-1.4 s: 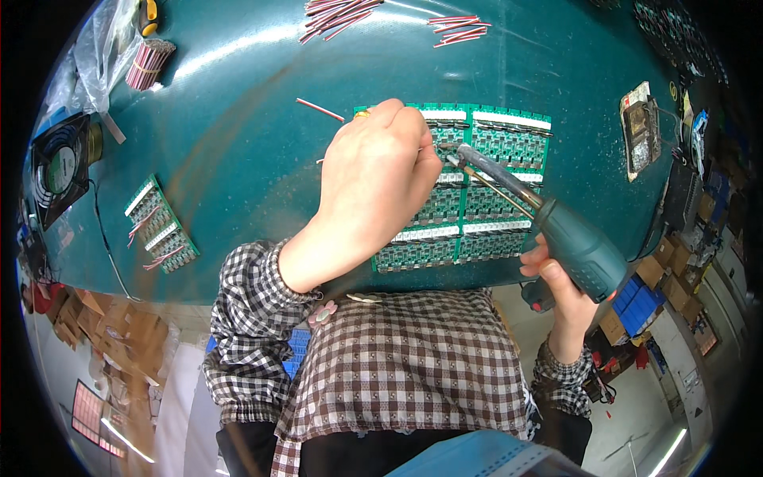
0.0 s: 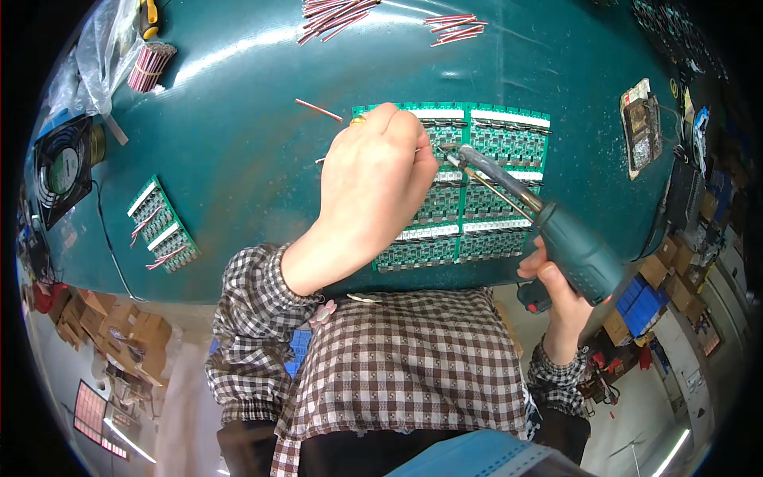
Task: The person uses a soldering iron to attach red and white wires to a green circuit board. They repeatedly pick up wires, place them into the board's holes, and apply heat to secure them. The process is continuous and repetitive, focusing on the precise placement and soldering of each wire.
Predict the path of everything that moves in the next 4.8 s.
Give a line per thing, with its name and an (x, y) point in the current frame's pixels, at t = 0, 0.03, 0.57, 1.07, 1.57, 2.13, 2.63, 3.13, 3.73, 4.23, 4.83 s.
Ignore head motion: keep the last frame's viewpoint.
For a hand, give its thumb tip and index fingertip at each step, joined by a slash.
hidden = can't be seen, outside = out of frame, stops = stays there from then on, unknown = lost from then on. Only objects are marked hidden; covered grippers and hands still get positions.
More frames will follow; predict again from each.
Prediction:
green soldering gun: (552, 221) (552, 221) (552, 222) (550, 222) (549, 222) (556, 224) (591, 222) (605, 220) stops
short red and white wire: (421, 148) (421, 148) (422, 148) (420, 149) hidden hidden (390, 155) (390, 155) (390, 155) hidden hidden
short red and white wire: hidden hidden hidden hidden hidden hidden hidden (339, 37) (357, 54) (411, 135) (426, 143)
right hand: (540, 263)/(544, 235) (539, 263)/(543, 235) (539, 262)/(543, 235) (537, 264)/(540, 238) (535, 264)/(540, 237) (539, 266)/(545, 238) (576, 260)/(570, 230) (598, 253)/(582, 224) (599, 255)/(581, 225) (593, 259)/(581, 223) (591, 264)/(581, 229)

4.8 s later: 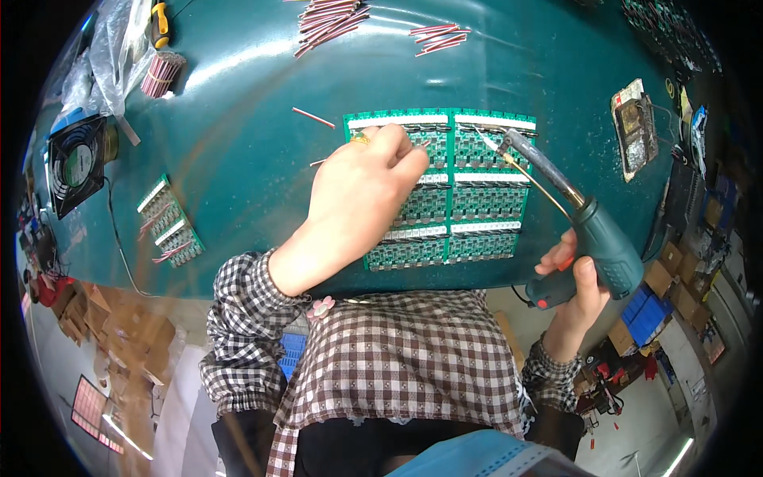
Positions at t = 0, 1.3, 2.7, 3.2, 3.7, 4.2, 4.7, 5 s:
green soldering gun: (591, 218) (576, 224) (546, 223) (543, 223) (541, 222) (545, 223) (540, 221) (547, 222)
left hand: (396, 168)/(416, 156) (420, 153)/(416, 150) stops
right hand: (579, 260)/(572, 227) (569, 262)/(560, 228) (531, 264)/(536, 238) (527, 265)/(533, 239) (526, 265)/(533, 238) (528, 265)/(535, 239) (525, 263)/(534, 238) (531, 262)/(537, 240)

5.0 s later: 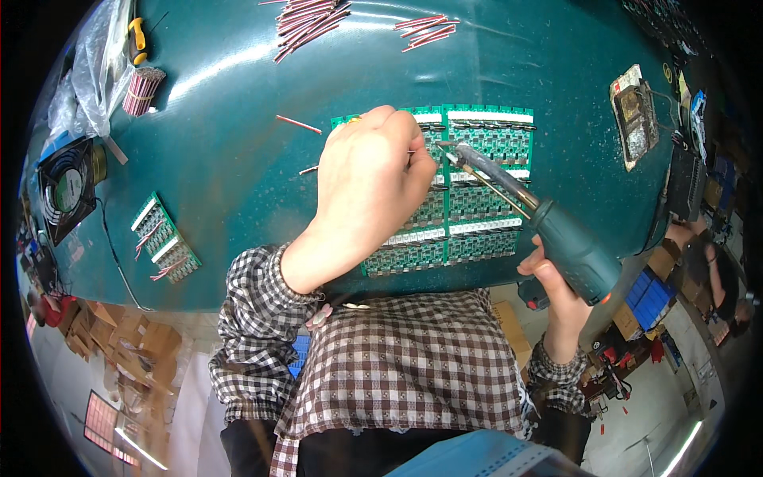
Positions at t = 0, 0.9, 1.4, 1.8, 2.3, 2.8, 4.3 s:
green soldering gun: (550, 218) (546, 224) (542, 223) (541, 223) (548, 225) (639, 245) (597, 235)
short red and white wire: (412, 151) (413, 152) (414, 153) (415, 154) (416, 153) (396, 153) (457, 134)
left hand: (415, 153)/(408, 151) (415, 155)/(410, 154) (416, 154)/(410, 153) (416, 155)/(409, 153) (417, 155)/(411, 153) (406, 151)/(400, 150) (448, 141)/(452, 124)
right hand: (535, 261)/(540, 237) (532, 266)/(535, 238) (526, 266)/(531, 238) (526, 265)/(532, 237) (533, 266)/(537, 237) (631, 276)/(622, 247) (602, 267)/(563, 240)

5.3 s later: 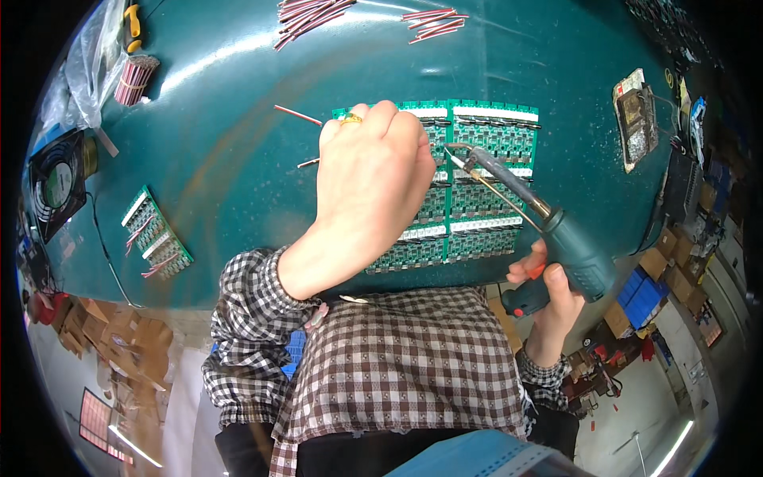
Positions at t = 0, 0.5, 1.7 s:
right hand: (547, 265)/(540, 239) (543, 260)/(538, 236) (526, 268)/(533, 241)

